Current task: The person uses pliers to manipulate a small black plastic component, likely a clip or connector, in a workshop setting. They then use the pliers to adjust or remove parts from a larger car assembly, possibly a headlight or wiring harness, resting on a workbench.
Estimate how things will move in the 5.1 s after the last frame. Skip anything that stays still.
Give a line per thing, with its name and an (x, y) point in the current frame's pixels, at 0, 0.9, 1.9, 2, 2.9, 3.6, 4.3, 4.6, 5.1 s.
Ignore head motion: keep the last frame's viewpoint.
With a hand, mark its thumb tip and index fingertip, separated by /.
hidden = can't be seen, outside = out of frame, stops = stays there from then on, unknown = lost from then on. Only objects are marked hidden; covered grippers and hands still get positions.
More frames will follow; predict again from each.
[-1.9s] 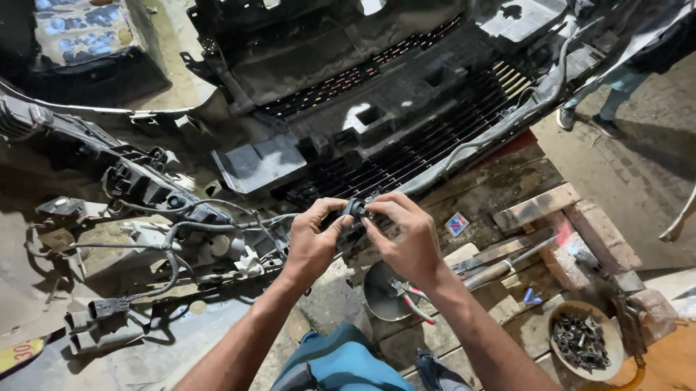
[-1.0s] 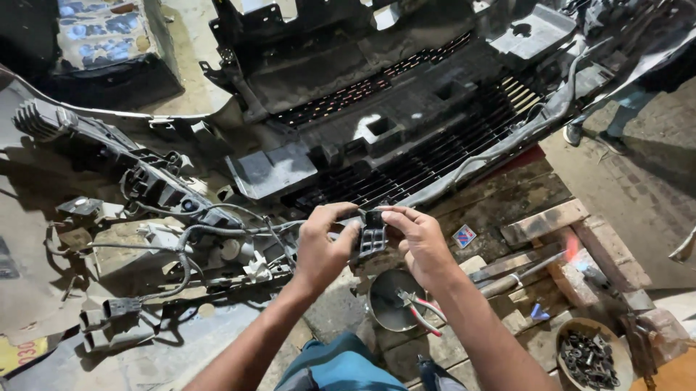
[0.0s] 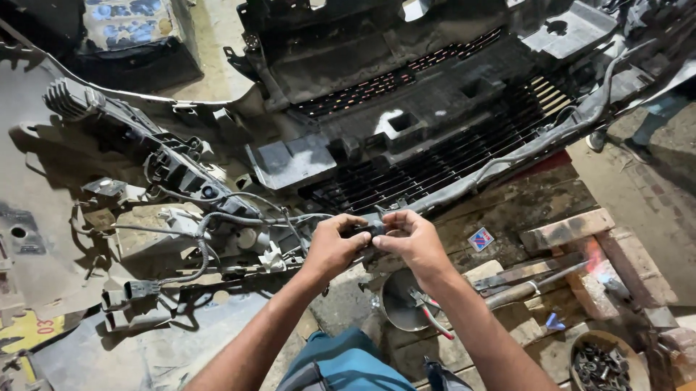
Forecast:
small black plastic bracket: (370, 231) (374, 237) (365, 240) (366, 241) (367, 249) (365, 244) (367, 229) (367, 225) (365, 224)
red-handled pliers: (427, 307) (427, 307) (427, 307) (427, 307) (427, 307) (426, 299) (427, 251) (422, 251) (400, 243)
left hand: (370, 236)/(367, 221) (373, 244)/(374, 226) (377, 250)/(374, 233) (377, 250)/(375, 235) (376, 236)/(376, 247) (362, 231)/(375, 225) (370, 227)/(368, 217) stops
right hand: (371, 244)/(381, 221) (378, 228)/(379, 222) (369, 246)/(372, 230) (369, 246)/(371, 229) (410, 281)/(419, 282) (430, 308)/(432, 309) (422, 281)/(420, 265) (415, 272)/(410, 252) (388, 261)/(385, 240)

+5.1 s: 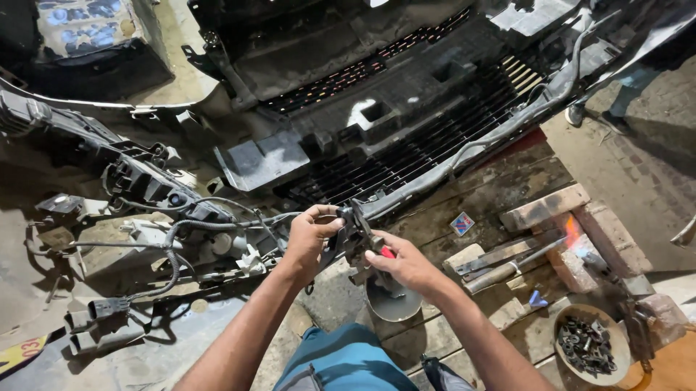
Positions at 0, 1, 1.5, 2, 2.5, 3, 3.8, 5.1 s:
small black plastic bracket: (340, 220) (344, 218) (338, 216) (339, 226) (319, 213) (303, 185) (255, 165) (194, 165)
red-handled pliers: (373, 239) (366, 239) (364, 237) (366, 242) (402, 284) (403, 300) hidden hidden
left hand: (346, 222)/(341, 210) (347, 232)/(342, 214) (343, 219)/(335, 214) (337, 220)/(334, 224) (328, 216)/(324, 212) (309, 186)/(309, 190) (257, 182)/(261, 153) (200, 174)/(196, 152)
right hand: (365, 256)/(362, 236) (357, 258)/(363, 269) (351, 255)/(356, 265) (358, 263)/(362, 264) (418, 303)/(424, 312) (414, 285)/(422, 275) (275, 175)/(263, 156) (215, 169)/(206, 151)

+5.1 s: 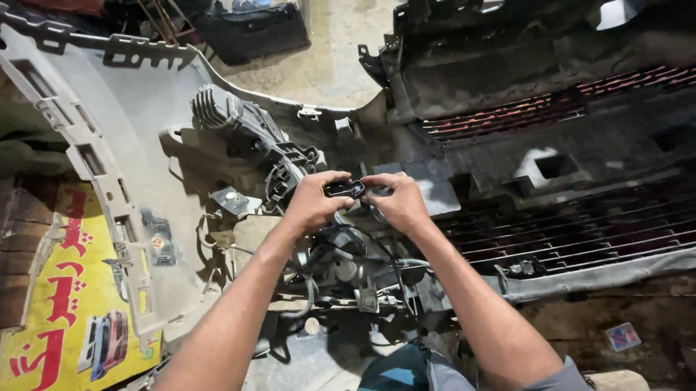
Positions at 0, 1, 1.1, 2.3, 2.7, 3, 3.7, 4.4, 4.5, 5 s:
small black plastic bracket: (346, 190) (343, 190) (344, 192) (350, 195) (352, 198) (354, 198) (345, 202) (338, 205) stops
left hand: (350, 202)/(351, 176) (349, 199)/(349, 175) (349, 200)/(350, 177) (349, 217)/(347, 179) (346, 215)/(347, 194) (345, 211)/(346, 199) (331, 190)/(328, 177) (325, 204)/(278, 166) (321, 200)/(272, 164) (320, 200)/(275, 168)
right hand: (364, 198)/(360, 177) (353, 208)/(348, 182) (353, 209)/(348, 181) (353, 210)/(345, 187) (359, 203)/(344, 187) (364, 201)/(357, 187) (361, 208)/(352, 200) (360, 207)/(349, 204) stops

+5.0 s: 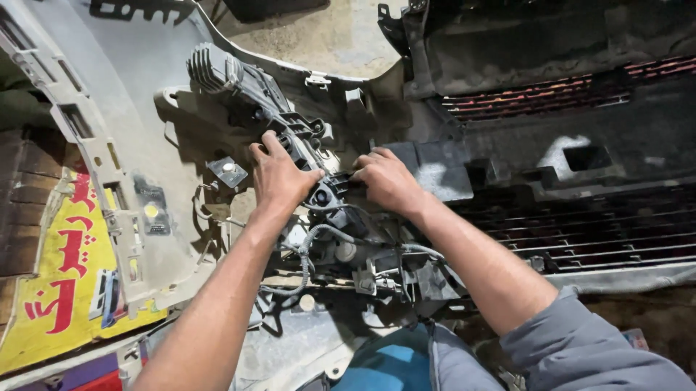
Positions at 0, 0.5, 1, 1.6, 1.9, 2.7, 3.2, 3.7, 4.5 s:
left hand: (322, 176)/(276, 139) (327, 175)/(276, 139) (322, 179)/(277, 141) (324, 180)/(274, 144) (325, 181)/(273, 143) (321, 185)/(274, 149) (324, 183)/(273, 149) (336, 182)/(278, 153) (331, 186)/(273, 142)
right hand: (361, 184)/(355, 183) (342, 193)/(339, 164) (344, 197)/(338, 173) (339, 198)/(335, 177) (336, 199)/(335, 178) (345, 191)/(343, 176) (337, 195)/(341, 177) (339, 196)/(344, 179) (417, 205)/(420, 190)

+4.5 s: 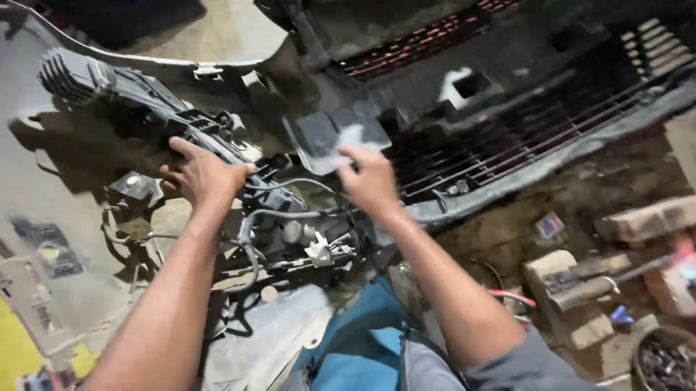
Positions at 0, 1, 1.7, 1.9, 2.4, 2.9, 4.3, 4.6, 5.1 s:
red-handled pliers: (507, 298) (493, 305) (459, 233) (409, 210) (364, 164) (308, 150) (280, 181) (279, 185) (285, 145)
right hand: (339, 164)/(337, 150) (485, 290)/(484, 278) (466, 233)/(480, 231) (407, 203)/(406, 215) (342, 179)/(356, 179) (297, 188)/(304, 139) (293, 207)/(279, 180) (293, 209)/(277, 178) (298, 186)/(282, 136)

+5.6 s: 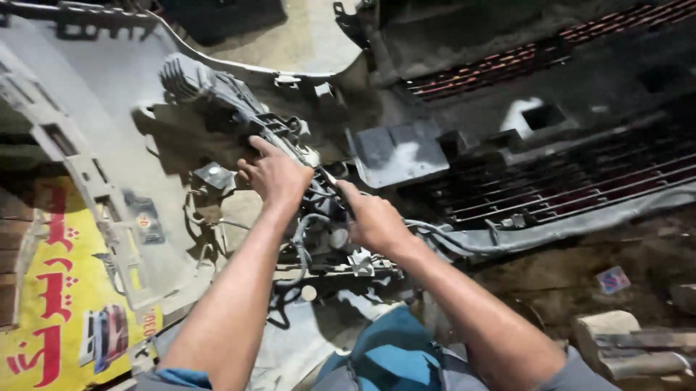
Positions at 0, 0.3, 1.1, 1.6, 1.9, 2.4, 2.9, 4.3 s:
red-handled pliers: (339, 192) (345, 163) (341, 151) (366, 170) (368, 174) (343, 192) (342, 189) (330, 148)
left hand: (306, 169)/(250, 141) (302, 170)/(249, 142) (309, 170)/(249, 139) (308, 173)/(249, 144) (309, 173)/(249, 144) (311, 175)/(246, 141) (291, 173)/(243, 140) (301, 165)/(248, 140)
right hand: (350, 221)/(337, 181) (350, 200)/(342, 159) (354, 196)/(337, 143) (368, 200)/(368, 158) (370, 200)/(370, 166) (354, 212)/(337, 177) (350, 209)/(337, 176) (340, 178)/(332, 145)

